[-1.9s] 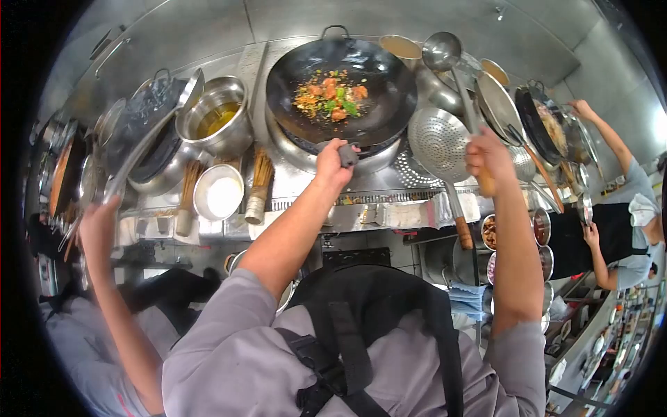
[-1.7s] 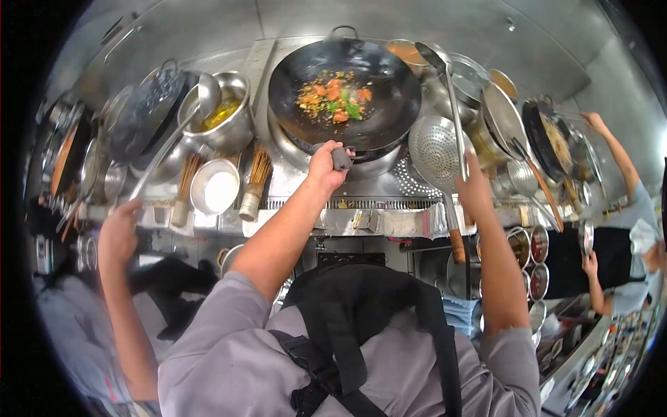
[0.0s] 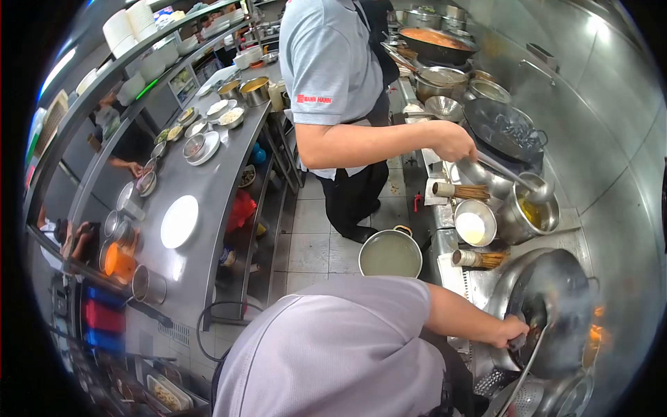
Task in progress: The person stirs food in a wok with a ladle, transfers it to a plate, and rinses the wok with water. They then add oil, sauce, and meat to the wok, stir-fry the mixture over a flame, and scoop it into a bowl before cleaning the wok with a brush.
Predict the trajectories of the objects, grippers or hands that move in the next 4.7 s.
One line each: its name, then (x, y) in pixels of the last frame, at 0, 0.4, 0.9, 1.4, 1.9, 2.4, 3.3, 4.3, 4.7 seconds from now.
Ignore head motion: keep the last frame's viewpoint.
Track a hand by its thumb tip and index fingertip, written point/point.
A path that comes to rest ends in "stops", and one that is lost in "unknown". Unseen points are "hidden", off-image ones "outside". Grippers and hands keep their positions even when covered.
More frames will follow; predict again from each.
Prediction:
steel ladle with wooden handle: hidden (525, 371) (520, 390) (531, 367) (529, 381) (532, 371) (543, 398) (549, 397) (542, 385)
dark grey cloth: hidden (515, 347) (516, 339) (514, 338) (513, 334) (509, 333) (517, 325) (516, 328) (488, 310)

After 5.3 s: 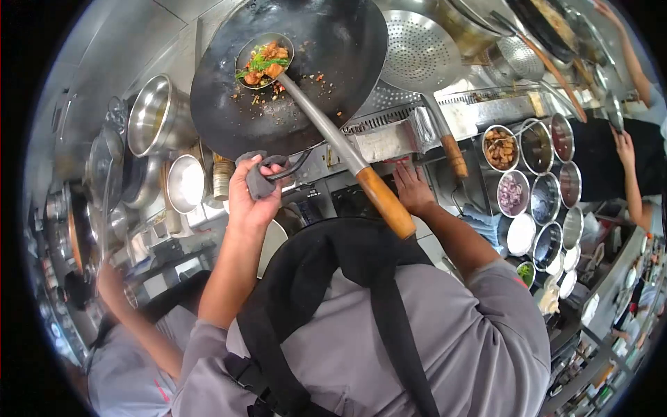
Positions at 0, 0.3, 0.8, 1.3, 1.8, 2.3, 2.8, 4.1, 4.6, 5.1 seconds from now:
black wok: (289, 73) (288, 61) (331, 18) (519, 350) outside outside outside outside outside outside
steel ladle with wooden handle: (325, 127) (323, 120) (416, 137) (464, 409) outside outside outside outside outside outside
dark grey cloth: (263, 177) (276, 179) (296, 180) (464, 321) (424, 398) (432, 393) (433, 391) outside outside outside
left hand: (255, 155)/(256, 154) (271, 154)/(276, 157) (296, 146)/(295, 146) (471, 323)/(469, 320) (429, 406)/(427, 402) (435, 402)/(425, 395) (430, 399)/(427, 396) outside outside outside
right hand: (403, 185)/(399, 167) (391, 179)/(387, 172) (436, 219)/(418, 189) outside/(428, 406) outside (286, 389)/(288, 402) (287, 409)/outside (289, 406)/outside (306, 396)/(301, 414) (320, 401)/(315, 416)

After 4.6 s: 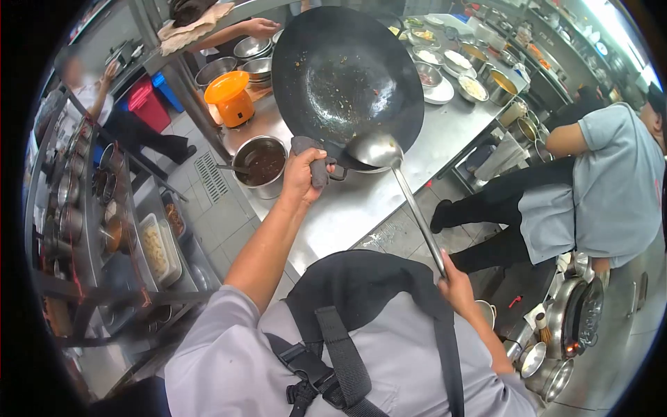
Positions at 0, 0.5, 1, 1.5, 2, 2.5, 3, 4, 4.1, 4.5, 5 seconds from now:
black wok: (348, 88) (331, 87) (294, 78) (328, 166) (224, 333) outside outside stops
steel ladle with wooden handle: (414, 208) (398, 208) (433, 192) (380, 220) (302, 333) outside outside hidden hidden outside hidden
dark grey cloth: (314, 162) (301, 160) (277, 150) (314, 292) outside outside outside outside outside (492, 411) (487, 413)
left hand: (322, 150)/(314, 142) (307, 147)/(300, 141) (284, 139)/(274, 131) (311, 271)/(308, 263) outside outside outside outside outside (513, 404)/(500, 410) (509, 405)/(494, 412)
right hand: (441, 271)/(444, 237) (427, 276)/(427, 242) (474, 258)/(469, 224) (433, 268)/(438, 264) (388, 313)/(392, 303) outside outside unknown

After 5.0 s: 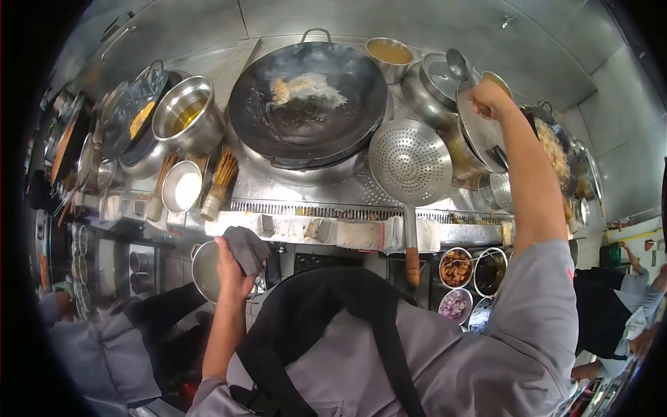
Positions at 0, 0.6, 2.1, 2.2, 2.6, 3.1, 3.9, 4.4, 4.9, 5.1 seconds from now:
steel ladle with wooden handle: (471, 83) (472, 99) (407, 206) stops
dark grey cloth: (247, 249) (278, 166) (196, 290) (197, 299) (195, 324) hidden hidden (242, 224) (283, 163) (267, 162)
bamboo wok brush: (220, 183) (220, 183) (220, 183) (220, 183) (221, 159) (296, 86) (319, 84) (328, 87) (311, 80) (279, 110)
left hand: (215, 236)/(242, 230) (255, 145)/(272, 149) (192, 283)/(193, 273) (192, 295)/(191, 289) (184, 318)/(188, 310) (297, 285)/(299, 265) (357, 267)/(364, 254) (245, 218)/(248, 207) (280, 145)/(282, 144) (269, 149)/(265, 145)
right hand: (473, 92)/(474, 91) (522, 129)/(517, 132) (192, 214)/(206, 197) (192, 208)/(204, 205) (219, 188)/(221, 183) (290, 97)/(296, 89) (325, 97)/(324, 85) (332, 97)/(331, 85) (318, 92)/(319, 85) (294, 116)/(295, 108)

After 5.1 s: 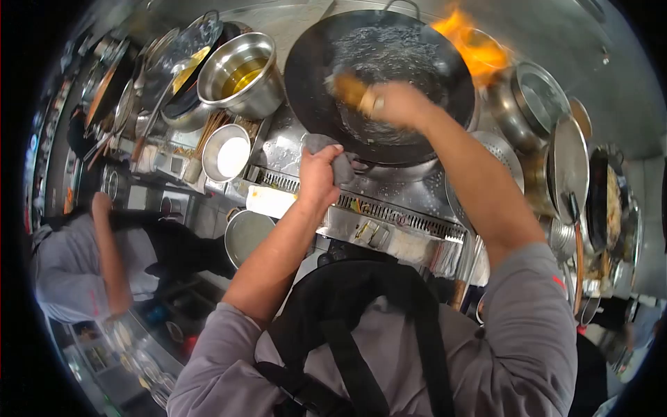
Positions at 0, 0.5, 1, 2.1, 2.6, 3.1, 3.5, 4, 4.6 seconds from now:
black wok: (379, 88) (367, 65) (421, 95) (379, 85) (381, 86) stops
steel ladle with wooden handle: (475, 243) (475, 243) (475, 243) (475, 243) (475, 243) (475, 243) (475, 243) (475, 243) (474, 259)
dark grey cloth: (333, 158) (310, 157) (309, 202) (350, 173) (347, 169) (347, 169) (349, 169) (232, 225) (261, 208)
bamboo wok brush: (356, 94) (358, 120) (407, 137) (361, 112) (428, 90) (484, 41) (512, 84) (291, 177) (269, 164)
left hand: (339, 143)/(333, 136) (320, 149)/(291, 126) (328, 202)/(295, 170) (353, 192)/(349, 149) (348, 192)/(343, 148) (354, 185)/(345, 144) (353, 185)/(344, 146) (246, 225)/(221, 200) (254, 218)/(259, 197)
right hand: (376, 108)/(377, 96) (378, 170)/(384, 139) (397, 179)/(415, 150) (389, 106)/(389, 92) (433, 100)/(431, 86) (479, 67)/(484, 67) (530, 102)/(521, 85) (271, 192)/(286, 173) (440, 327)/(460, 311)

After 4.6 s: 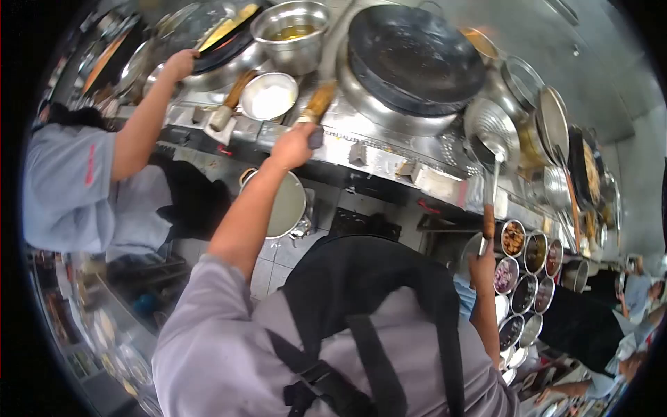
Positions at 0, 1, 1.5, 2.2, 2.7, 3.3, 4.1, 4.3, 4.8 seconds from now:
steel ladle with wooden handle: (493, 193) (356, 25) (472, 58) (451, 54) (459, 94) (509, 186) (496, 190) (493, 191) (487, 192)
dark grey cloth: (315, 137) (291, 150) (310, 129) (287, 245) (281, 269) (248, 301) (246, 391) (254, 396) (255, 348)
left hand: (306, 146)/(314, 126) (302, 161)/(286, 137) (309, 140)/(308, 120) (291, 240)/(285, 223) (278, 264)/(282, 252) (246, 293)/(239, 289) (240, 384)/(233, 386) (249, 389)/(242, 391) (255, 340)/(242, 337)
right hand: (479, 252)/(494, 234) (383, 23)/(384, 25) (500, 79)/(495, 70) (473, 98)/(470, 77) (469, 127)/(467, 109) (493, 230)/(507, 218) (415, 214)/(413, 207) (422, 205)/(418, 200) (430, 207)/(426, 214)

